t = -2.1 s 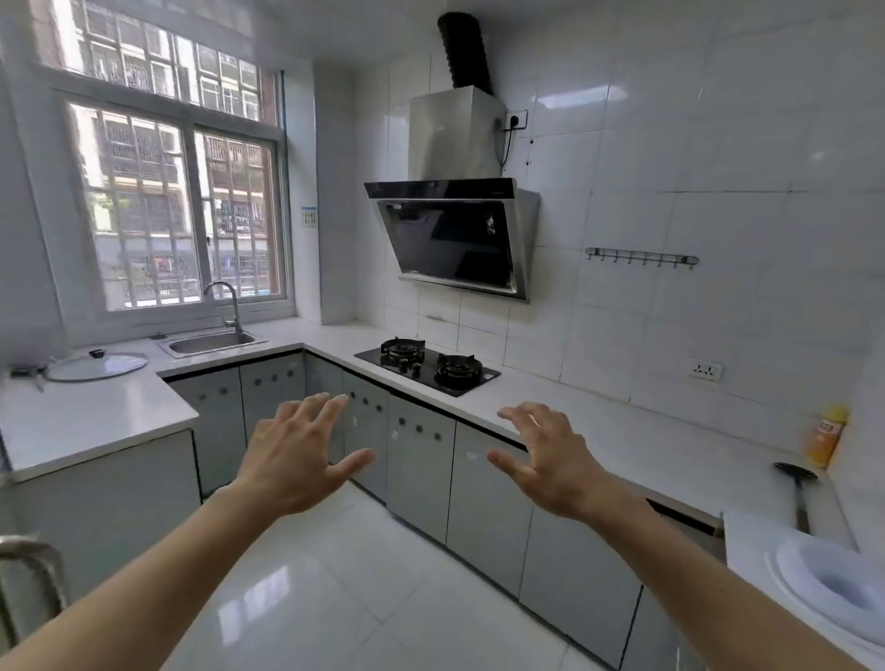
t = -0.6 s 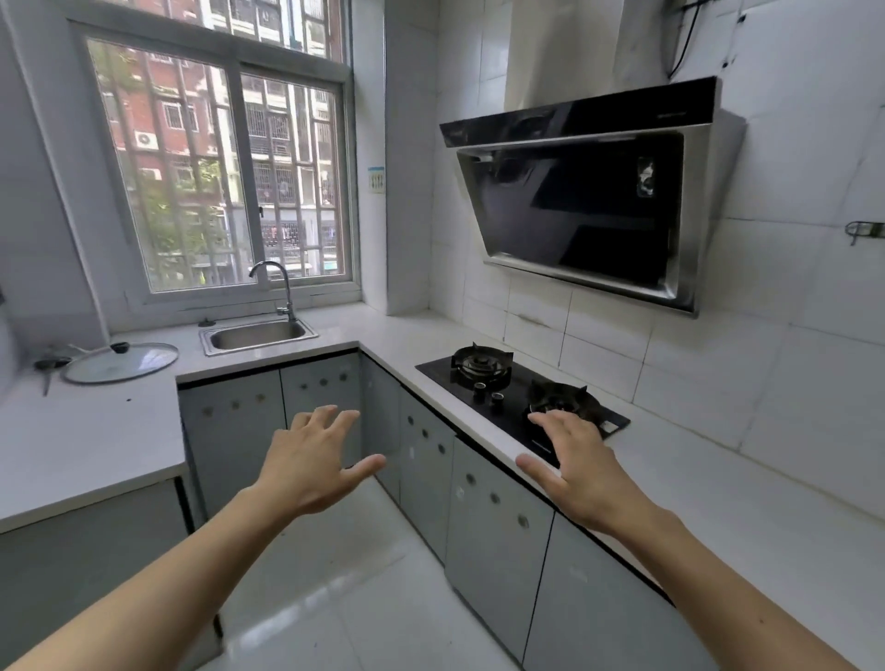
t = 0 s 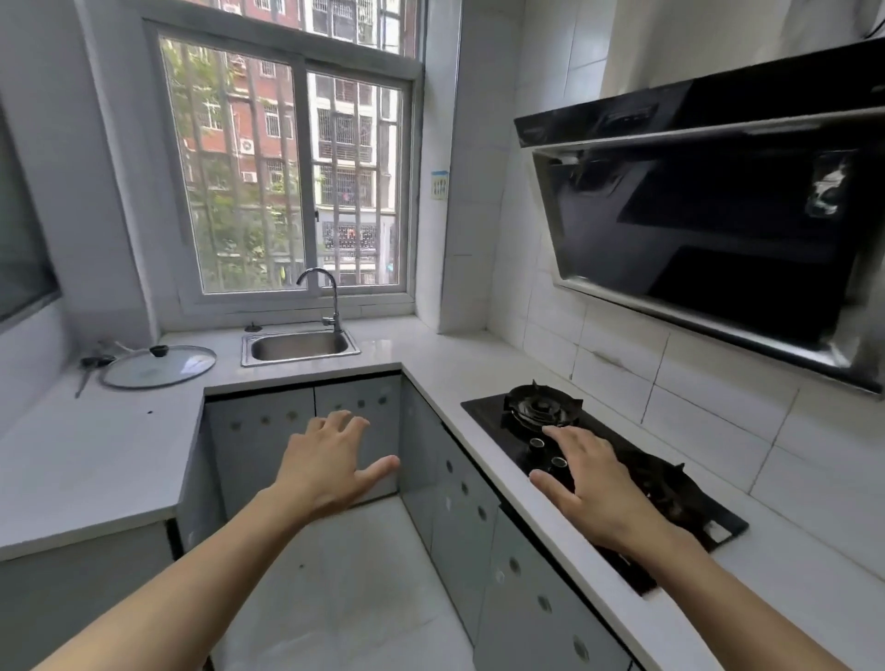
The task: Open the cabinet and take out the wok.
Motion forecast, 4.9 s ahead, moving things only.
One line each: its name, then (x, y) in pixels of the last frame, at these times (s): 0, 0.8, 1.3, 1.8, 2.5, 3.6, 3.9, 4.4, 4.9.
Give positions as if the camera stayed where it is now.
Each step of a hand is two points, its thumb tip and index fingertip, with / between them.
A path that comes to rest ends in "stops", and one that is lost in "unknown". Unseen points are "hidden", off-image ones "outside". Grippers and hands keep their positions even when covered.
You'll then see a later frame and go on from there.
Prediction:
left hand: (396, 456)/(366, 420) (322, 361)/(294, 351) (327, 335)/(297, 331) (281, 312)/(256, 309) (235, 321)/(203, 325) (189, 379)/(161, 397) (198, 397)/(184, 416) (204, 443)/(207, 439) (188, 460)/(188, 464)
right hand: (533, 468)/(546, 421) (403, 355)/(409, 336) (385, 324)/(386, 313) (335, 305)/(335, 296) (278, 310)/(272, 304) (208, 363)/(190, 363) (201, 393)/(179, 397) (198, 415)/(178, 420) (200, 417)/(179, 423)

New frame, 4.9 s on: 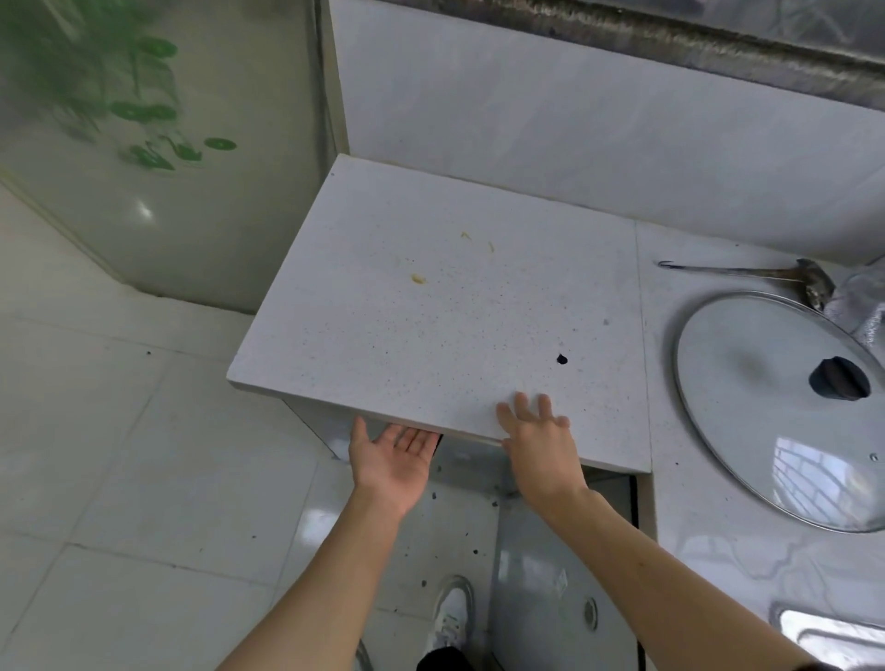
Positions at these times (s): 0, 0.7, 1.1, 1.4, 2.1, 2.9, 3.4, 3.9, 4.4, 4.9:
grey cabinet door with black frame: (346, 432) (354, 439) (350, 441) (340, 436) (305, 439) (278, 455) (277, 504) stops
left hand: (365, 413)/(407, 420) (402, 453)/(398, 461) (399, 499)/(371, 503) (393, 512)/(336, 449) (289, 586)/(291, 489) (271, 563)/(252, 498) (343, 458)/(333, 413) (400, 412)/(416, 375) (373, 400)/(397, 378) (380, 404)/(407, 373)
right hand: (525, 451)/(503, 407) (514, 440)/(500, 405) (494, 444)/(501, 405) (454, 465)/(462, 414) (414, 478)/(427, 413) (417, 485)/(425, 413) (464, 469)/(489, 403) (482, 481)/(529, 439) (445, 507)/(495, 483) (460, 451)/(467, 454)

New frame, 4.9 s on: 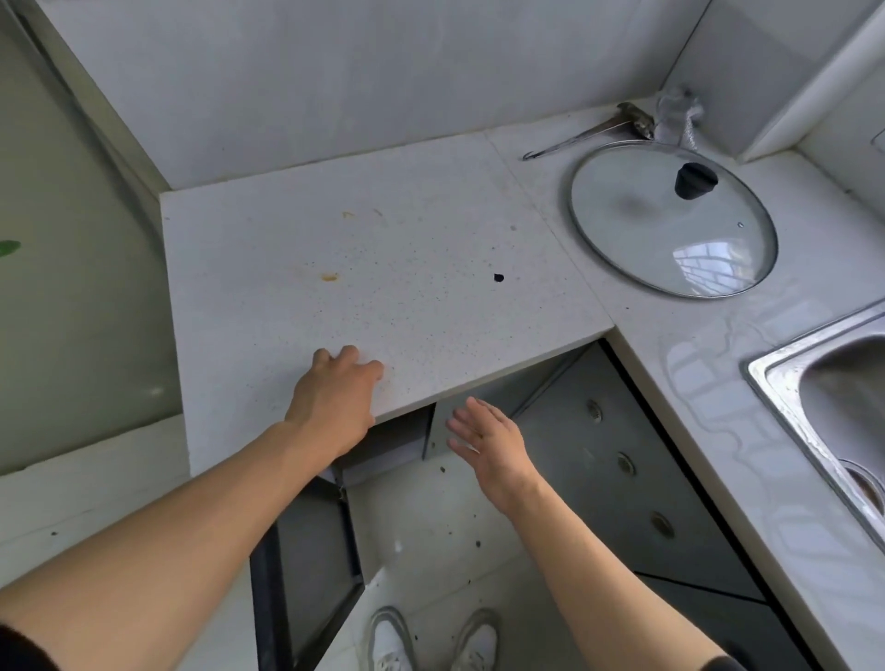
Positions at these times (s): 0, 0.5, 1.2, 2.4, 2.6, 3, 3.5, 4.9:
grey cabinet door with black frame: (498, 398) (513, 395) (512, 421) (573, 438) (575, 437) (581, 442) (585, 415) (585, 415)
left hand: (370, 408)/(376, 366) (368, 409)/(375, 368) (358, 419)/(376, 372) (452, 464)/(452, 380) (456, 466)/(452, 380) (458, 468)/(450, 381) (458, 468)/(451, 379) (427, 499)/(394, 464)
right hand: (465, 403)/(468, 405) (497, 378)/(458, 384) (487, 439)/(494, 452) (633, 543)/(636, 484) (604, 529)/(630, 471) (621, 531)/(639, 504) (597, 535)/(623, 496) (513, 458)/(508, 409)

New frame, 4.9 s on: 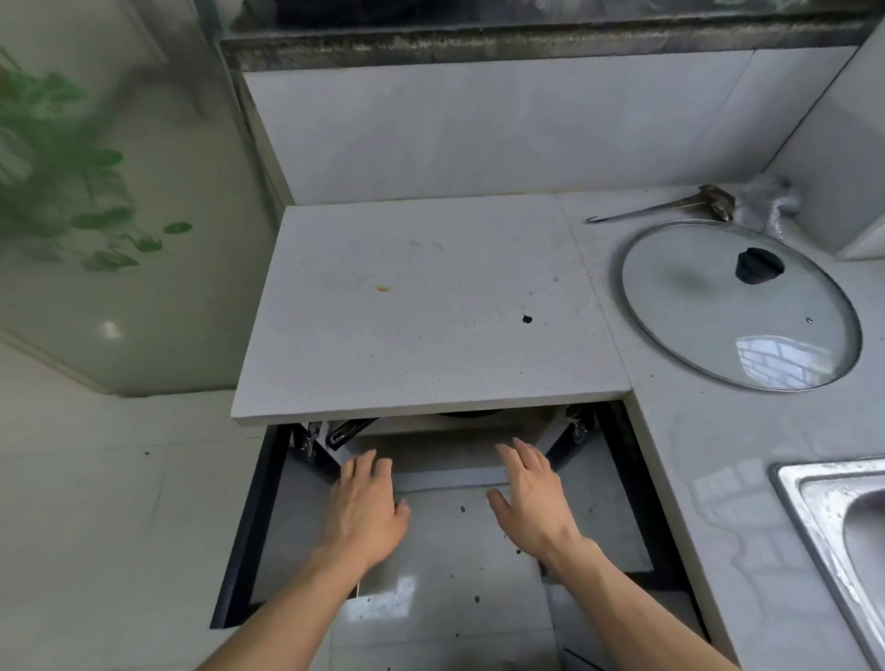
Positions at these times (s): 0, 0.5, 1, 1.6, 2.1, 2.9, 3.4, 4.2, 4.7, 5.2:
black wok with long handle: (463, 414) (463, 414) (463, 414) (461, 437) (460, 447) (477, 509) (479, 530) outside outside outside
left hand: (403, 496)/(387, 457) (414, 459)/(396, 432) (402, 428)/(393, 405) (392, 455)/(398, 438) (383, 486)/(393, 467) (351, 568)/(371, 532) (311, 584)/(332, 551) (242, 586)/(265, 574) (375, 594)/(407, 577) outside
right hand: (492, 485)/(502, 439) (464, 447)/(475, 415) (463, 431)/(469, 411) (477, 454)/(484, 449) (475, 468)/(485, 465) (492, 574)/(509, 552) (489, 622)/(512, 598) outside outside outside

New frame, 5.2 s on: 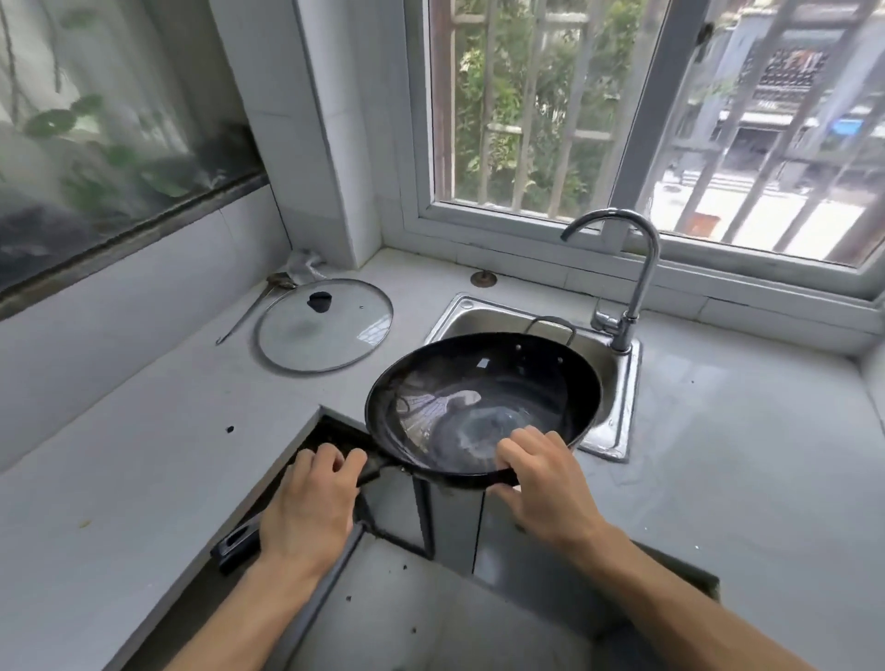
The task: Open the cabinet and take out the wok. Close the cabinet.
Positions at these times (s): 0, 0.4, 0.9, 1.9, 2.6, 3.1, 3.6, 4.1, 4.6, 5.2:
black wok with long handle: (483, 407) (575, 410) (766, 506) outside outside stops
left hand: (347, 507)/(354, 478) (423, 443)/(437, 426) (577, 454)/(603, 447) (720, 528)/(764, 530) (725, 550)/(736, 521) (504, 429)/(502, 400) (317, 440)/(302, 426) (201, 586)/(170, 589) outside outside
right hand: (496, 500)/(512, 477) (555, 496)/(575, 475) (716, 580)/(754, 576) outside (789, 634)/(837, 624) (528, 450)/(550, 418) (348, 436)/(347, 406) (257, 505)/(233, 482) (230, 546)/(194, 521) (256, 522)/(216, 505)

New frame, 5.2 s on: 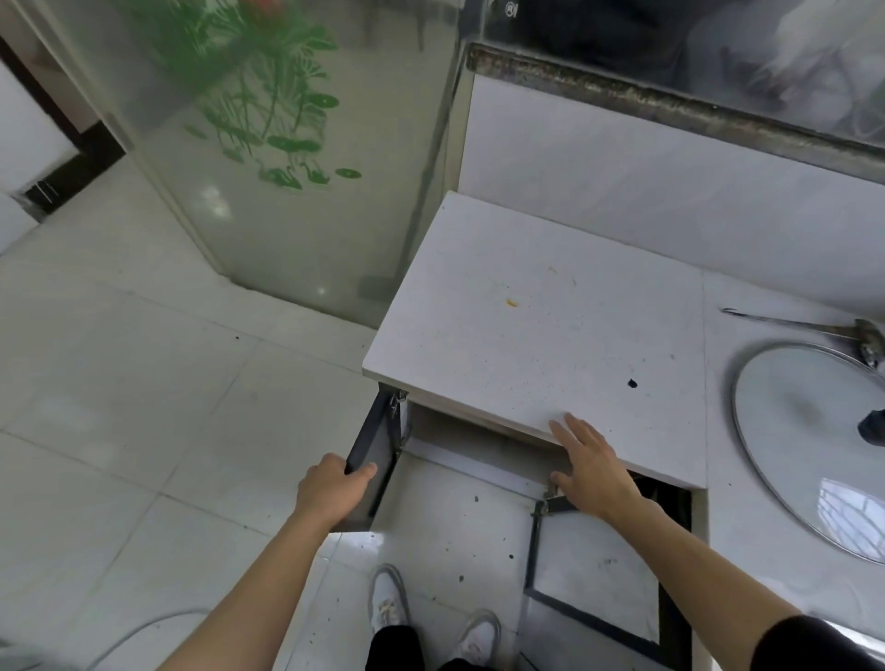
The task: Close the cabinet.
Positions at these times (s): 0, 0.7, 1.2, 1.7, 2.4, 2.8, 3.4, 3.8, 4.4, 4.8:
grey cabinet door with black frame: (373, 463) (447, 440) (484, 408) (475, 396) (553, 423) stops
grey cabinet door with black frame: (602, 578) (602, 578) (602, 578) (602, 578) (602, 578) (602, 578) (620, 563) (613, 561) (604, 549) (575, 509)
left hand: (369, 464)/(353, 481) (426, 461)/(444, 470) (466, 448)/(474, 436) (486, 444)/(483, 421) (543, 444)/(561, 419) (535, 439)/(548, 423) (500, 448)/(538, 416) (496, 454)/(536, 418) (495, 450)/(539, 420) (469, 424)/(495, 401)
right hand: (551, 470)/(557, 417) (562, 473)/(556, 416) (574, 468)/(554, 414) (577, 470)/(554, 417) (622, 521)/(635, 472) (642, 628)/(684, 594) (624, 638)/(695, 632) (617, 622)/(685, 624) (622, 615)/(626, 620) (589, 526)/(566, 522)

